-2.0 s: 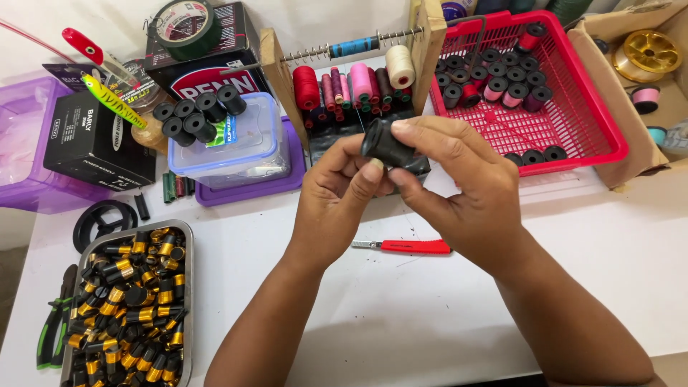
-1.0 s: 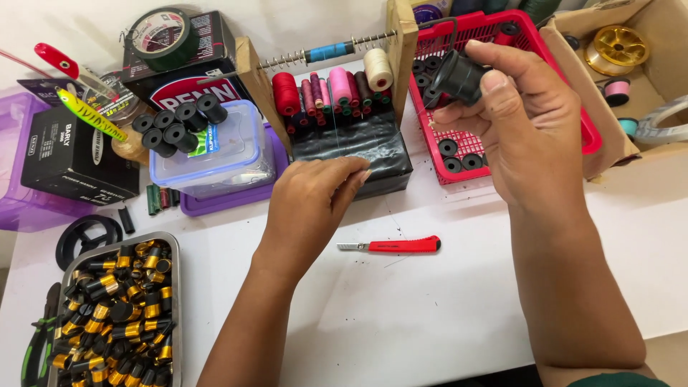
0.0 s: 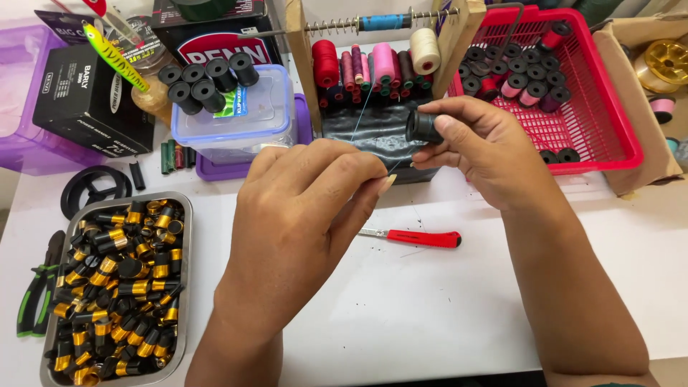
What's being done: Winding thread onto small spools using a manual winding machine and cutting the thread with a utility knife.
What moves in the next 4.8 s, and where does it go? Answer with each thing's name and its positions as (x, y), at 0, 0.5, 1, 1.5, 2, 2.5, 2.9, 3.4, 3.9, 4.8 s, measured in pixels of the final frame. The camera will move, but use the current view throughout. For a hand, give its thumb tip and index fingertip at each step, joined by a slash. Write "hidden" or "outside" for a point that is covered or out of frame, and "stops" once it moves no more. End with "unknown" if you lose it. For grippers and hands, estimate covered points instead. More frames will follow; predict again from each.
black plastic spool: (426, 127) (407, 148) (408, 198) (560, 295) (674, 90) (555, 73) (431, 141) (404, 234) (669, 191) (445, 132)
left hand: (380, 177)/(377, 175) (364, 155)/(361, 151) (321, 110)/(319, 116) (388, 142)/(401, 138) (412, 203)/(408, 164) (409, 248)/(402, 243) (356, 193)/(356, 191) (315, 105)/(316, 117) (407, 164)/(411, 175) (392, 234)/(387, 233)
right hand: (440, 120)/(424, 107) (413, 152)/(399, 133) (416, 215)/(404, 188) (594, 319)/(560, 264) (685, 142)/(625, 113) (572, 71)/(579, 56) (431, 154)/(433, 134) (411, 256)/(403, 227) outside/(651, 214) (447, 141)/(454, 120)

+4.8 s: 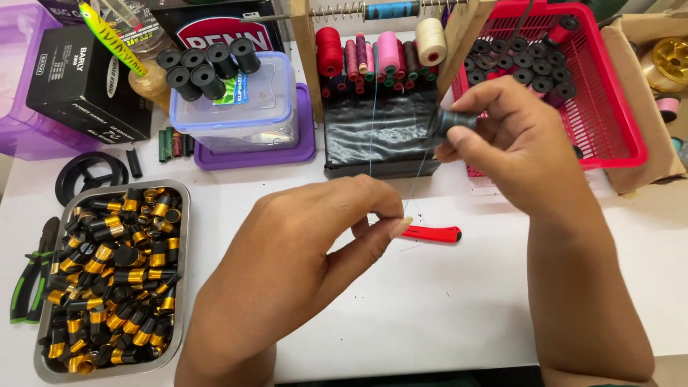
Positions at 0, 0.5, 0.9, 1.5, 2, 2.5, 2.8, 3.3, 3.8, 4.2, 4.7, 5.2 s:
black plastic spool: (451, 126) (411, 210) (495, 235) (579, 86) (428, 157) (431, 238) (565, 170) (517, 93) (410, 186) (413, 203) (413, 209) (427, 205)
left hand: (400, 227)/(395, 226) (344, 114)/(339, 119) (380, 129)/(374, 138) (405, 220)/(409, 203) (371, 205)/(369, 207) (359, 122)/(355, 133) (410, 151)/(405, 168) (421, 241)/(411, 227) (364, 157)/(356, 161) (361, 138)/(353, 142) (358, 137)/(352, 140) (364, 118)/(356, 129)
right hand: (454, 134)/(461, 113) (417, 233)/(413, 203) (509, 263)/(512, 210) (591, 97)/(614, 67) (429, 174)/(431, 148) (440, 257)/(433, 227) (594, 201)/(601, 145) (527, 98)/(540, 78) (415, 202)/(414, 178) (416, 218)/(416, 200) (418, 214)/(416, 207) (435, 222)/(427, 200)

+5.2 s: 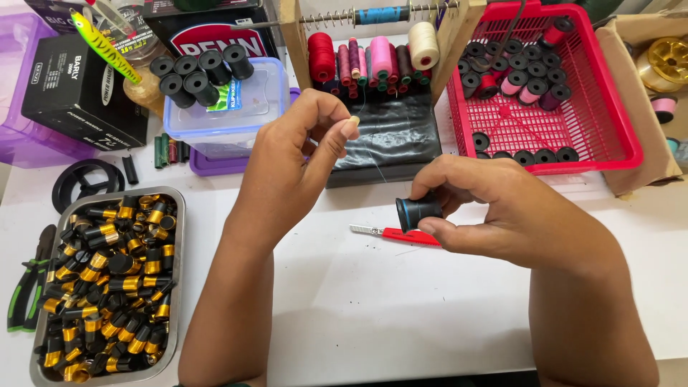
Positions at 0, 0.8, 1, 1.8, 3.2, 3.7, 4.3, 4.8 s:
black plastic spool: (418, 212) (491, 100) (481, 100) (417, 146) (391, 145) (376, 131) (375, 138) (369, 154)
red utility knife: (404, 234) (404, 234) (404, 234) (404, 234) (404, 234) (398, 233) (498, 158) (436, 146)
left hand: (353, 126)/(345, 136) (404, 164)/(397, 172) (401, 167)/(395, 176) (383, 151)/(377, 162) (387, 125)/(403, 141) (361, 107)/(402, 126) (363, 110)/(400, 132) (369, 119)/(393, 164)
right hand: (426, 228)/(419, 206) (514, 86)/(506, 83) (504, 87)/(495, 85) (420, 157)/(426, 137) (406, 137)/(421, 150) (391, 236)/(400, 222) (499, 164)/(486, 153) (424, 147)/(429, 144)

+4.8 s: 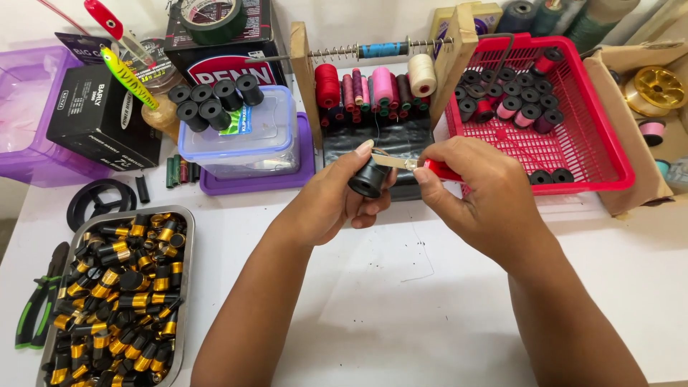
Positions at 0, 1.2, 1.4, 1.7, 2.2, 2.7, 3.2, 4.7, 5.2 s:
black plastic spool: (370, 175) (375, 188) (361, 181) (360, 152) (396, 134) (430, 161) (437, 166) (471, 159) (506, 122)
red utility knife: (432, 168) (441, 164) (494, 137) (485, 143) (480, 149) (473, 158) (475, 157) (391, 241) (391, 241)
left hand: (370, 143)/(392, 184) (371, 153)/(392, 202) (357, 145)/(379, 191) (337, 125)/(375, 151) (384, 152)/(385, 117) (419, 183)/(427, 153) (419, 187)/(432, 161) (431, 198)/(433, 164) (431, 206)/(438, 180)
right hand: (420, 169)/(425, 166) (431, 164)/(436, 162) (476, 132)/(470, 136) (482, 136)/(466, 147) (444, 155)/(443, 148) (450, 157)/(420, 139) (452, 170)/(430, 141) (469, 183)/(471, 142) (521, 123)/(509, 112)

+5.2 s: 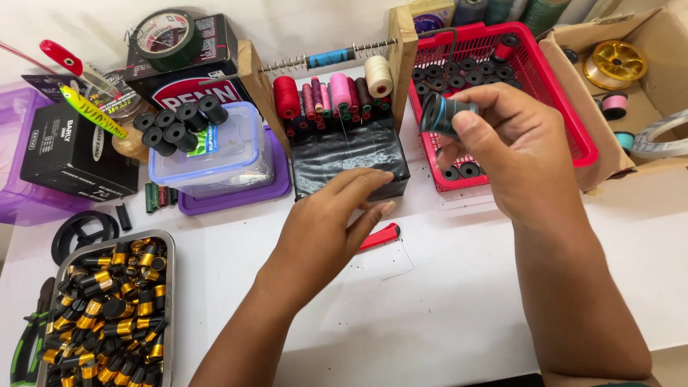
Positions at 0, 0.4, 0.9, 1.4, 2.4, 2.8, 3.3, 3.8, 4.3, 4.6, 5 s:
black plastic spool: (447, 115) (391, 169) (413, 253) (465, 99) (399, 250) (467, 115) (376, 189) (371, 225) (481, 168) (449, 115) (379, 190)
left hand: (387, 205)/(392, 179) (359, 204)/(358, 201) (319, 167)/(331, 171) (375, 242)/(376, 208) (316, 163)/(314, 171) (375, 228)/(377, 199) (326, 215)/(320, 221) (304, 179)/(302, 189) (360, 211)/(361, 168) (374, 267)/(374, 231) (319, 213)/(314, 218)
right hand: (460, 114)/(449, 105) (396, 179)/(389, 165) (425, 267)/(404, 240) (483, 97)/(475, 91) (416, 267)/(407, 227) (479, 122)/(489, 100) (382, 209)/(387, 183) (389, 241)/(380, 227) (512, 179)/(513, 147) (468, 124)/(475, 98) (391, 206)/(386, 181)

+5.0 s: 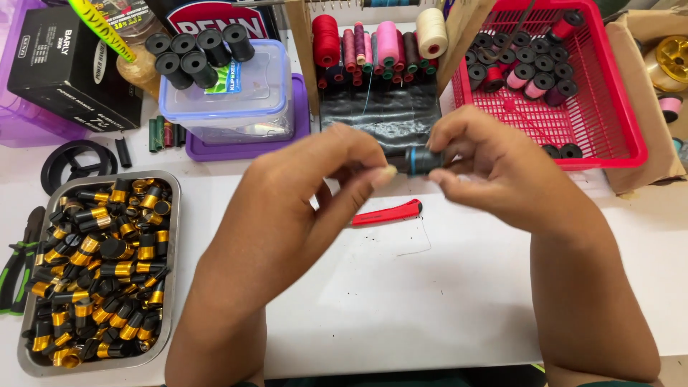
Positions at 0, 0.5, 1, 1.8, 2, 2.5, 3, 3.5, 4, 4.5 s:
black plastic spool: (426, 160) (451, 243) (539, 88) (438, 214) (506, 219) (545, 77) (430, 156) (492, 229) (477, 119) (428, 188)
left hand: (383, 175)/(376, 180) (357, 111)/(351, 121) (407, 223)/(412, 200) (372, 135)/(367, 143) (405, 153)/(396, 158) (418, 208)/(411, 192) (382, 165)/(370, 171) (389, 139)/(378, 149) (422, 200)/(410, 201) (394, 153)/(387, 161)
right hand: (435, 180)/(437, 152) (478, 265)/(477, 235) (559, 102)/(578, 71) (460, 234)/(458, 203) (540, 234)/(534, 189) (569, 82)/(584, 61) (443, 170)/(442, 142) (528, 243)/(517, 203) (494, 125)/(508, 99) (441, 209)/(443, 178)

